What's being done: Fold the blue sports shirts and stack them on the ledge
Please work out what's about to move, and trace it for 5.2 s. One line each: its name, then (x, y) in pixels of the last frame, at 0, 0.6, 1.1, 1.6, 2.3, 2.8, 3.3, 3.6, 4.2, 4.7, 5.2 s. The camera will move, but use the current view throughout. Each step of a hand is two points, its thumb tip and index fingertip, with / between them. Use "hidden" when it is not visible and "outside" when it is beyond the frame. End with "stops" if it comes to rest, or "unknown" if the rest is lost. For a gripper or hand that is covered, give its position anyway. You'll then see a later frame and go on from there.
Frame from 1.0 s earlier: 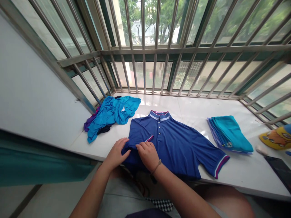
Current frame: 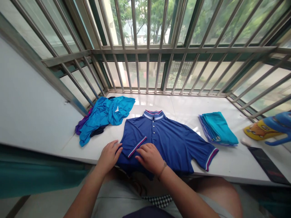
navy blue polo shirt: (164, 147) (155, 144) (157, 143) (152, 141) (152, 140) (152, 139) (153, 139) (153, 139) (154, 139) (154, 143) (154, 148)
left hand: (121, 148)/(123, 145) (181, 169)/(183, 162) (191, 180)/(194, 163) (166, 152)/(171, 150) unknown
right hand: (138, 156)/(138, 152) (205, 152)/(207, 156) (208, 139)/(212, 138) (176, 158)/(171, 153) (193, 160)/(189, 152) (197, 158)/(194, 154) (188, 134)/(186, 131) (175, 124)/(176, 124) (181, 122)/(181, 122) (195, 175)/(194, 179) (193, 176)/(194, 183)

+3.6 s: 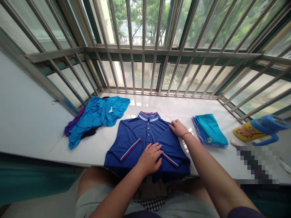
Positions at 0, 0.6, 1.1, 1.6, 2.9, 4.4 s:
navy blue polo shirt: (147, 140) (147, 141) (147, 145) (148, 149) stops
left hand: (161, 159)/(164, 153) (161, 159)/(164, 153) (155, 165)/(159, 164) (111, 174)/(108, 172) (106, 177)/(103, 183) (132, 120)/(134, 121)
right hand: (170, 125)/(170, 125) (174, 123)/(175, 123) (187, 176)/(186, 180) (185, 177)/(186, 184) (194, 183)/(196, 187) (166, 124)/(161, 125)

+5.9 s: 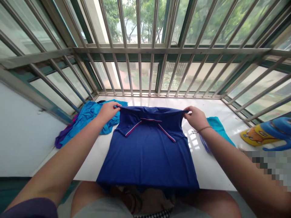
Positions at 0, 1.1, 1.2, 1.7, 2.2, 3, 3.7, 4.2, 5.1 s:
navy blue polo shirt: (149, 148) (151, 156) (151, 156) (152, 152) (150, 152) (150, 152) (152, 159) (152, 158) (152, 153)
left hand: (120, 109)/(121, 107) (130, 134)/(130, 128) (129, 134)/(128, 130) (130, 116)/(129, 116) (115, 143)/(115, 142) (107, 185)/(107, 177) (92, 187)/(95, 177) (87, 194)/(95, 183) (109, 155)/(108, 160)
right hand: (185, 113)/(184, 112) (173, 136)/(175, 133) (173, 136)/(176, 136) (173, 116)/(176, 116) (191, 151)/(192, 153) (192, 197)/(189, 188) (218, 197)/(212, 188) (223, 199)/(216, 189) (202, 158)/(201, 158)

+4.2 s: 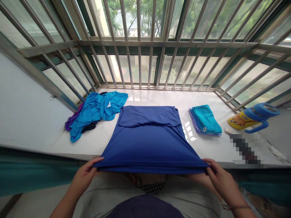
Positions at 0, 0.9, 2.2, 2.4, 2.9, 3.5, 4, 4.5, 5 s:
navy blue polo shirt: (150, 139) (150, 135) (151, 120) (151, 125) (151, 128) stops
left hand: (97, 165)/(102, 158) (113, 135)/(113, 140) (125, 100)/(126, 99) (119, 124)/(123, 122) (119, 140)/(122, 135) (124, 135)/(124, 135) (120, 136)/(122, 134) (115, 138)/(118, 139) (116, 135)/(116, 135)
right hand: (206, 166)/(202, 161) (192, 138)/(192, 139) (177, 104)/(176, 103) (182, 127)/(178, 125) (179, 145)/(179, 140) (162, 141)/(163, 139) (159, 144)/(156, 139) (163, 145)/(159, 143) (178, 134)/(179, 130)

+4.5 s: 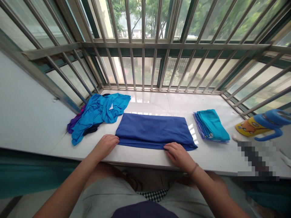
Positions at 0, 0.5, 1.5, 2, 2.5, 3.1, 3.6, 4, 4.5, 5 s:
left hand: (117, 142)/(120, 143) (118, 139)/(118, 139) (121, 131)/(114, 133) (124, 128)/(117, 129) (119, 131)/(113, 130) (116, 141)/(114, 136) (148, 124)/(147, 118) (130, 121)/(126, 116) (143, 145)/(143, 135) (154, 157)/(154, 146)
right hand: (167, 152)/(163, 149) (183, 139)/(184, 135) (187, 142)/(184, 140) (189, 142)/(185, 140) (195, 138)/(191, 136) (190, 150)/(188, 150) (151, 132)/(151, 122) (173, 124)/(178, 120) (185, 141)/(192, 145) (179, 125)/(185, 125)

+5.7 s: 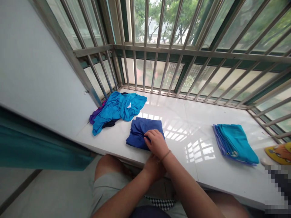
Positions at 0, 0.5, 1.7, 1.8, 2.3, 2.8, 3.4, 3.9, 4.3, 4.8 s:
navy blue polo shirt: (143, 133) (147, 137) (166, 152) (166, 152) (166, 152) (176, 134) (182, 151) (184, 151) (183, 153) (181, 168)
left hand: (166, 165)/(170, 156) (162, 163)/(165, 158) (154, 129)/(154, 131) (154, 128)/(153, 131) (158, 135)/(156, 131) (171, 121)/(168, 121) (170, 165)/(172, 165) (174, 135)/(173, 133) (171, 138)/(167, 136) (158, 167)/(170, 154)
right hand: (145, 139)/(144, 136) (156, 128)/(157, 126) (176, 131)/(177, 134) (177, 132)/(178, 133) (172, 137)/(174, 128) (190, 127)/(190, 125) (203, 174)/(196, 167) (197, 151)/(196, 152) (197, 153)/(198, 155) (204, 173)/(198, 168)

